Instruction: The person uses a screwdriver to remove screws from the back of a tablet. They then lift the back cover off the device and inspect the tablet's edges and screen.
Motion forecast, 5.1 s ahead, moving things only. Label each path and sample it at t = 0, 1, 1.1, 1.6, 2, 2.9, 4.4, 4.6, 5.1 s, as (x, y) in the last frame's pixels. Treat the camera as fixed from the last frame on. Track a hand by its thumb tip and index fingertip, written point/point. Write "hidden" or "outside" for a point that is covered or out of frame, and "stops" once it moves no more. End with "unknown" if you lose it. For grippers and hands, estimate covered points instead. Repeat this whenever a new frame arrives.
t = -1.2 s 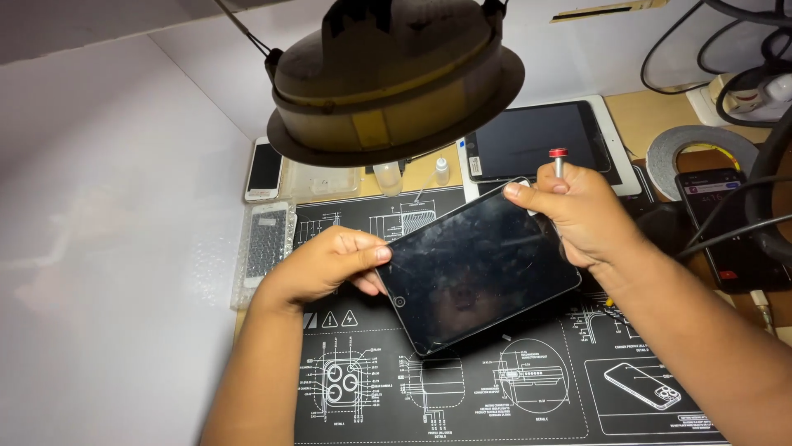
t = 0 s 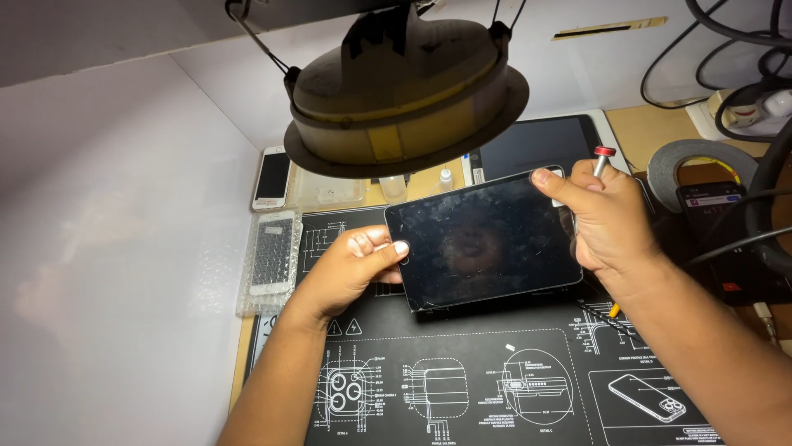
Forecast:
small black tablet: (483, 240) (483, 243) (485, 242) (478, 250) (462, 244) (578, 165) (552, 163) stops
silver screwdriver with red cap: (599, 171) (598, 178) (602, 176) (581, 209) (564, 207) (451, 395) stops
left hand: (406, 246)/(391, 261) (393, 238)/(384, 254) (397, 234)/(391, 250) (397, 214)/(409, 220) (365, 216)/(381, 207) (505, 150)/(511, 162) (521, 198)/(482, 168) (514, 198)/(499, 178) (510, 207)/(494, 167)
right hand: (540, 180)/(603, 198) (536, 186)/(602, 208) (541, 184)/(607, 206) (532, 186)/(579, 217) (562, 168)/(566, 227) (455, 398)/(475, 387) stops

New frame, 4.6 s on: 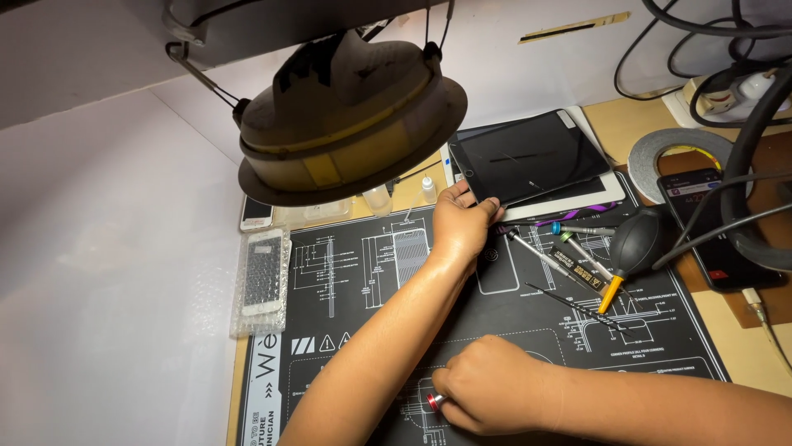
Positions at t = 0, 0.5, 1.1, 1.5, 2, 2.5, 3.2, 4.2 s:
left hand: (494, 199)/(479, 181) (490, 209)/(473, 171) (482, 203)/(482, 176) (467, 208)/(479, 174) (464, 227)/(476, 222) (276, 247)/(258, 261) (274, 215)/(227, 227) (289, 280)/(254, 269)

